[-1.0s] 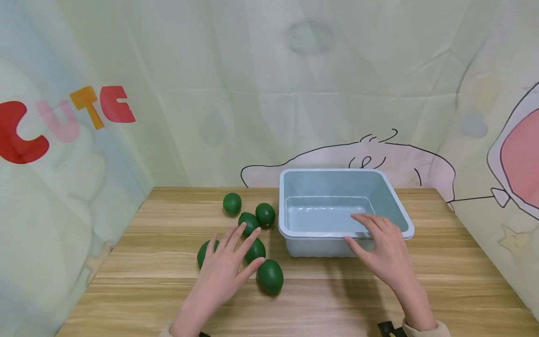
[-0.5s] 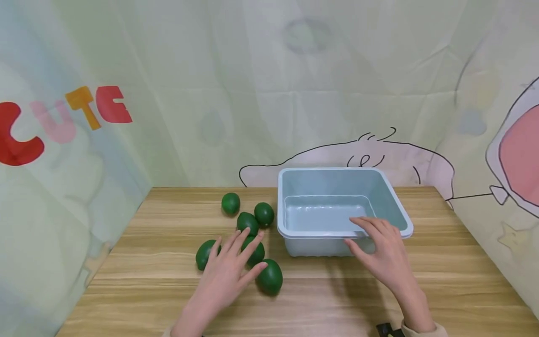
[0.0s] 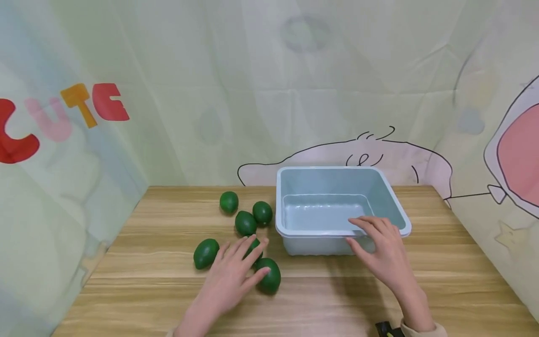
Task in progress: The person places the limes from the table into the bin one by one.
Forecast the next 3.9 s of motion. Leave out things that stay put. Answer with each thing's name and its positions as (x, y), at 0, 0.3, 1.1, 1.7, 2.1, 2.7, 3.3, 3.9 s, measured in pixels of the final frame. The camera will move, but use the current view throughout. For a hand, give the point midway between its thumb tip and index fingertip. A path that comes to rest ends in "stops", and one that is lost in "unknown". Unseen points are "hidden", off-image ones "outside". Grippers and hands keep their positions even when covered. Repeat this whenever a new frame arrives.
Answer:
left hand: (259, 253) (264, 255) (272, 267) (273, 274) (272, 274) (269, 277) stops

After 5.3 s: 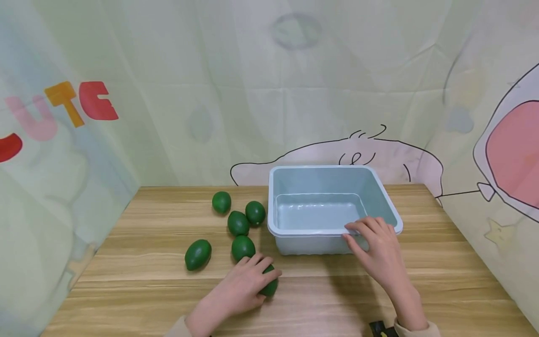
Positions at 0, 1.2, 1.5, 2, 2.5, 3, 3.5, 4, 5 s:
green lime: (267, 281) (270, 275) (272, 273) (275, 268) (276, 259) (285, 258) (292, 252) (299, 231) (311, 202)
left hand: (264, 283) (267, 277) (269, 275) (271, 270) (272, 261) (279, 259) (286, 251) (293, 232) (307, 208)

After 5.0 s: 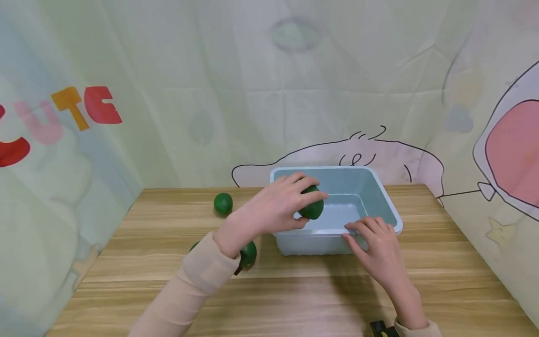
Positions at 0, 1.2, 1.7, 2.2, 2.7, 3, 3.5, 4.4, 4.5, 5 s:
green lime: (311, 202) (314, 187) (318, 183) (323, 184) (331, 186) (329, 189) (330, 191) (309, 215) stops
left hand: (306, 208) (305, 190) (310, 184) (316, 184) (322, 187) stops

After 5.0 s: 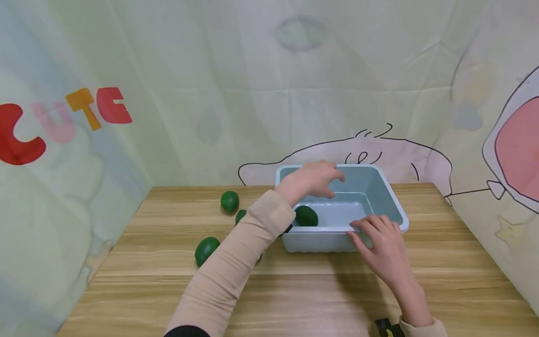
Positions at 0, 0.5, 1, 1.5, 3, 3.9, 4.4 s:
left hand: (327, 189) (324, 188) (321, 192) (320, 193) (315, 211) (308, 224) (302, 232)

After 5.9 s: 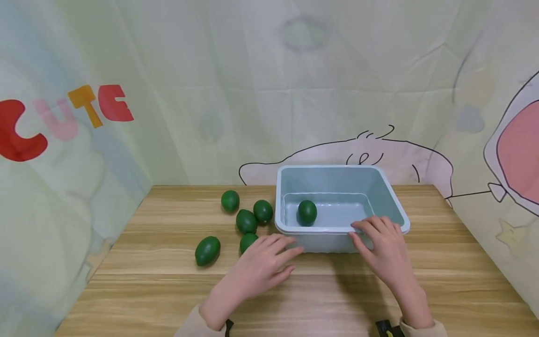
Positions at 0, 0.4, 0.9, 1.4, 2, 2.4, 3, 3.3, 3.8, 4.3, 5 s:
left hand: (289, 256) (286, 259) (274, 254) (266, 251) (257, 251) (252, 252) stops

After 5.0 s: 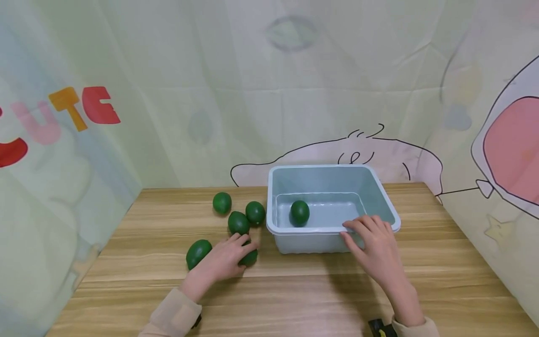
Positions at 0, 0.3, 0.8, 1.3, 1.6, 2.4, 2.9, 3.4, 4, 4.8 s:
green lime: (248, 253) (248, 254) (248, 255) (249, 255) (250, 254) (254, 249) (256, 246) (256, 245) (257, 243) (261, 242)
left hand: (243, 254) (243, 255) (244, 256) (246, 257) (247, 257) (249, 252) (250, 250) (252, 245) (251, 244) (256, 244)

